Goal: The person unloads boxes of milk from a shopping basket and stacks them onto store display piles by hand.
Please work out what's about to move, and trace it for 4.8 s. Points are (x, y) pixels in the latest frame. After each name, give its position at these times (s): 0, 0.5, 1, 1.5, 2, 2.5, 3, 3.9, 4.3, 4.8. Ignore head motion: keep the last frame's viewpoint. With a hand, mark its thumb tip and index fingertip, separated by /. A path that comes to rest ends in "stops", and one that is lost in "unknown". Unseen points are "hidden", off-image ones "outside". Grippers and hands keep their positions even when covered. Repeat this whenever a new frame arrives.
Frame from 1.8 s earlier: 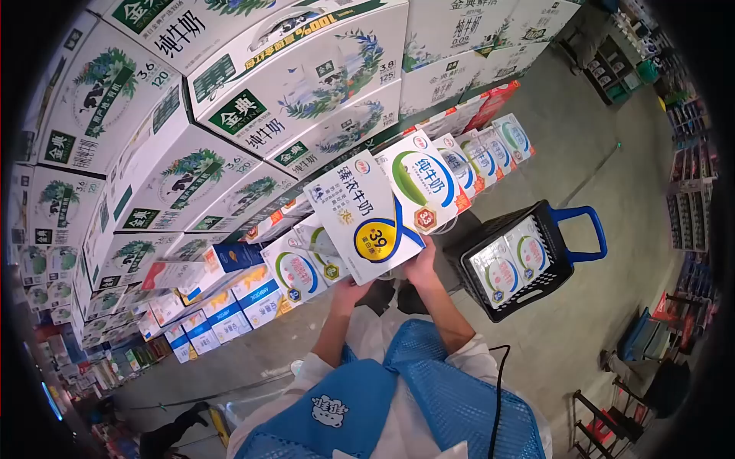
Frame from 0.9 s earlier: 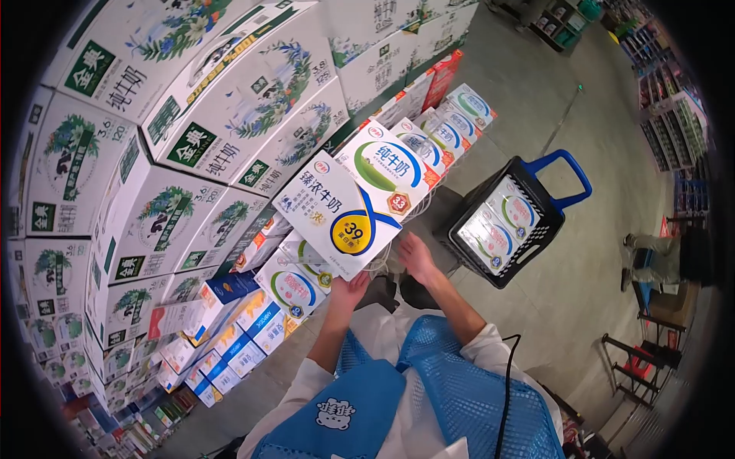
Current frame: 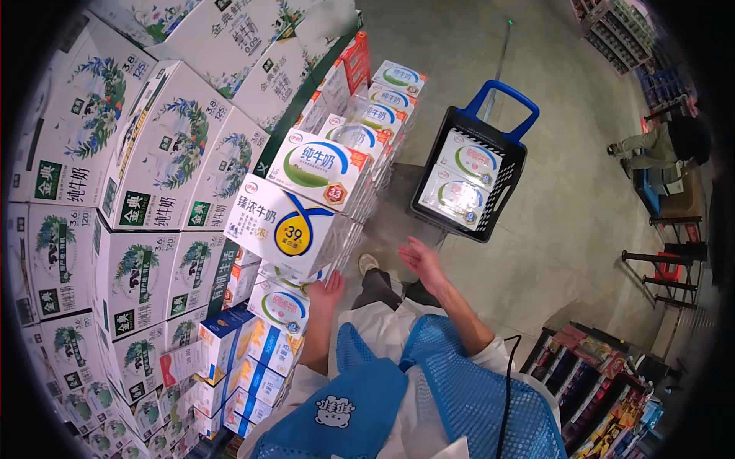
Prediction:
left hand: (318, 277)/(325, 272) (457, 281)/(459, 275) (463, 279)/(465, 265) (467, 253)/(458, 235) (468, 233)/(475, 223) (505, 248)/(507, 237) (482, 224)/(483, 215) (469, 166)/(471, 159) (464, 159)/(465, 153) (461, 167)/(462, 160)
right hand: (415, 244)/(409, 239) (489, 280)/(489, 264) (487, 283)/(496, 264) (486, 250)/(490, 230) (493, 251)/(499, 237) (523, 257)/(525, 244) (505, 236)/(505, 226) (490, 184)/(489, 181) (493, 189)/(493, 186) (501, 190)/(500, 186)

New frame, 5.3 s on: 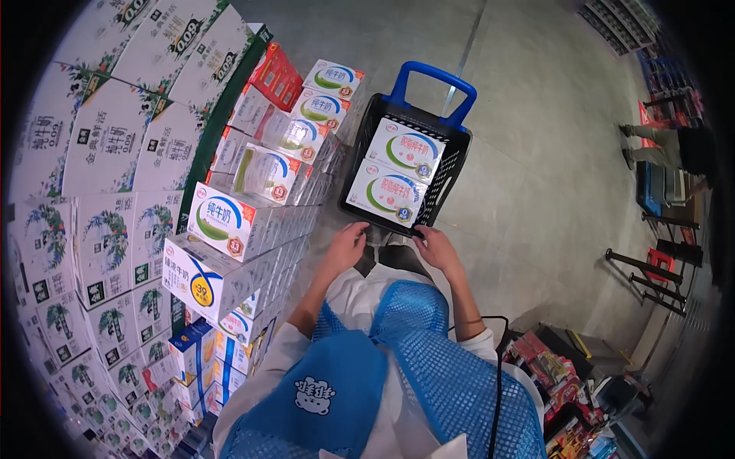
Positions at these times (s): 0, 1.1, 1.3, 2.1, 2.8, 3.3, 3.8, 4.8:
left hand: (363, 236)/(366, 225) (366, 255)/(371, 244) (364, 254)/(368, 244) (447, 275)/(453, 265) (509, 260)/(513, 251) (518, 168)/(519, 162) (475, 102)/(458, 102) (450, 78)/(452, 82)
right hand: (416, 239)/(417, 230) (409, 259)/(409, 246) (407, 262)/(408, 249) (471, 285)/(472, 275) (527, 268)/(527, 260) (547, 196)/(545, 188) (538, 156)/(534, 149) (499, 71)/(486, 64)

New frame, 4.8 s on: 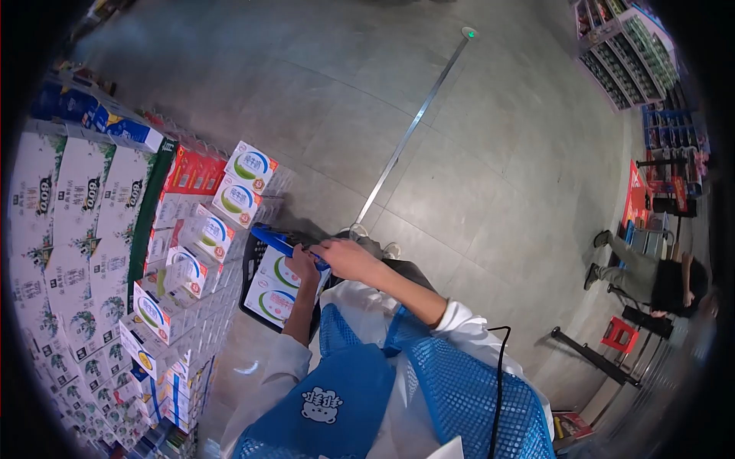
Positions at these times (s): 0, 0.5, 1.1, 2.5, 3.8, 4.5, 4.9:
black shopping basket with blue handle: (283, 282) (280, 287) (279, 292) (256, 336) (243, 362) stops
left hand: (298, 243)/(299, 249) (304, 255)/(296, 250) (290, 260)/(291, 261) (252, 341)/(255, 343) (231, 374)/(233, 375) (279, 445)/(277, 443) (293, 458)/(292, 455)
right hand: (330, 264)/(316, 253) (280, 256)/(276, 252) (268, 262)/(264, 259) (243, 336)/(243, 335) (225, 371)/(223, 369) (268, 443)/(265, 435) (280, 457)/(279, 452)

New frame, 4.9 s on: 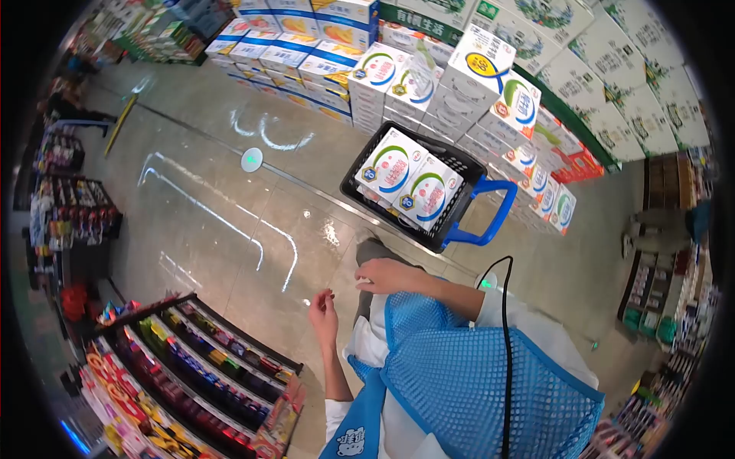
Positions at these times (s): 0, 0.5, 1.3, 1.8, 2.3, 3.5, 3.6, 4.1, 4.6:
left hand: (328, 296)/(329, 291) (284, 207)/(288, 205) (255, 119)/(260, 121) (249, 96)/(253, 99) (308, 77)/(312, 80) (400, 40)/(410, 30) (404, 40)/(415, 32) (406, 40)/(421, 38) (399, 49)/(412, 46)
right hand: (360, 289)/(361, 280) (307, 205)/(309, 199) (284, 131)/(292, 122) (271, 114)/(281, 108) (322, 94)/(334, 92) (409, 51)/(426, 64) (411, 52)/(420, 61) (426, 43)/(443, 64) (425, 46)/(450, 62)

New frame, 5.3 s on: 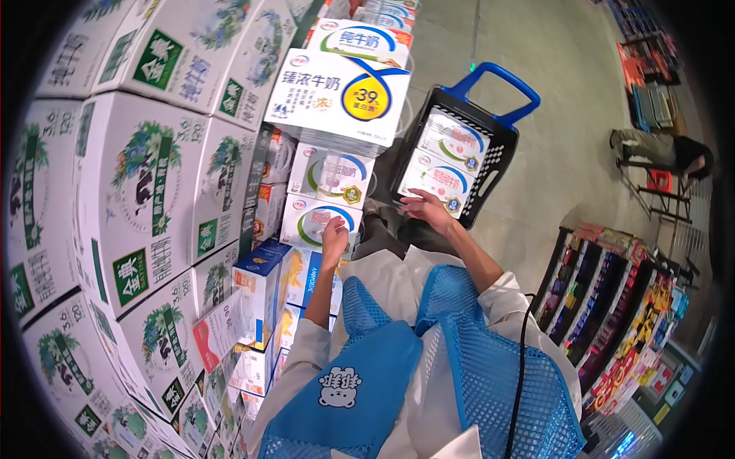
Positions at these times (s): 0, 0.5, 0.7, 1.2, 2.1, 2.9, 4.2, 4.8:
white skim milk box with pink lettering: (436, 185) (436, 185) (436, 185) (436, 185) (438, 184) (437, 186) (429, 220) (370, 241)
left hand: (343, 229)/(340, 217) (388, 209)/(386, 204) (406, 213)/(402, 208) (425, 211)/(419, 211) (410, 183)/(400, 178) (406, 167)/(403, 177) (383, 226)/(378, 231) (321, 247)/(329, 254)
right hand: (410, 207)/(407, 191) (459, 212)/(454, 201) (473, 216)/(467, 208) (485, 219)/(480, 214) (476, 184)/(468, 183) (469, 181)/(461, 181) (465, 202)/(451, 200) (411, 221)/(398, 219)

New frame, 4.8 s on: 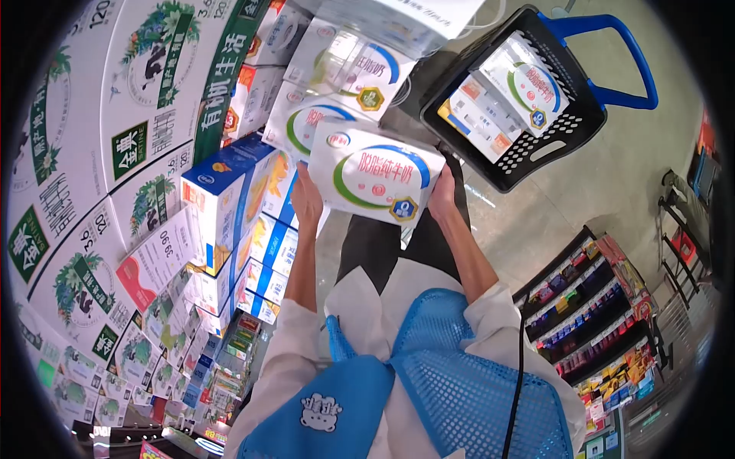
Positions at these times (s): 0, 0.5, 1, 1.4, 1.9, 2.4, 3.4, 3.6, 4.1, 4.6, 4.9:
white skim milk box with pink lettering: (374, 172) (341, 162) (319, 148) (304, 140) stops
left hand: (303, 165)/(316, 172) (294, 174)/(311, 165) (304, 166)/(298, 148) (262, 150)/(279, 136) (285, 175)/(306, 174) (399, 231)/(413, 231) (471, 276)/(478, 272) (480, 249)/(487, 246) (513, 143)/(516, 148) (482, 98)/(488, 104) (463, 81)/(469, 85)
right hand: (441, 161)/(424, 152) (417, 160)/(402, 151) (395, 149)/(378, 151) (380, 133)/(368, 134) (388, 143)/(377, 141) (485, 233)/(464, 219) (529, 291)/(520, 279) (539, 272)/(531, 260) (578, 189)/(568, 178) (582, 132)/(574, 127) (574, 105)/(566, 106)

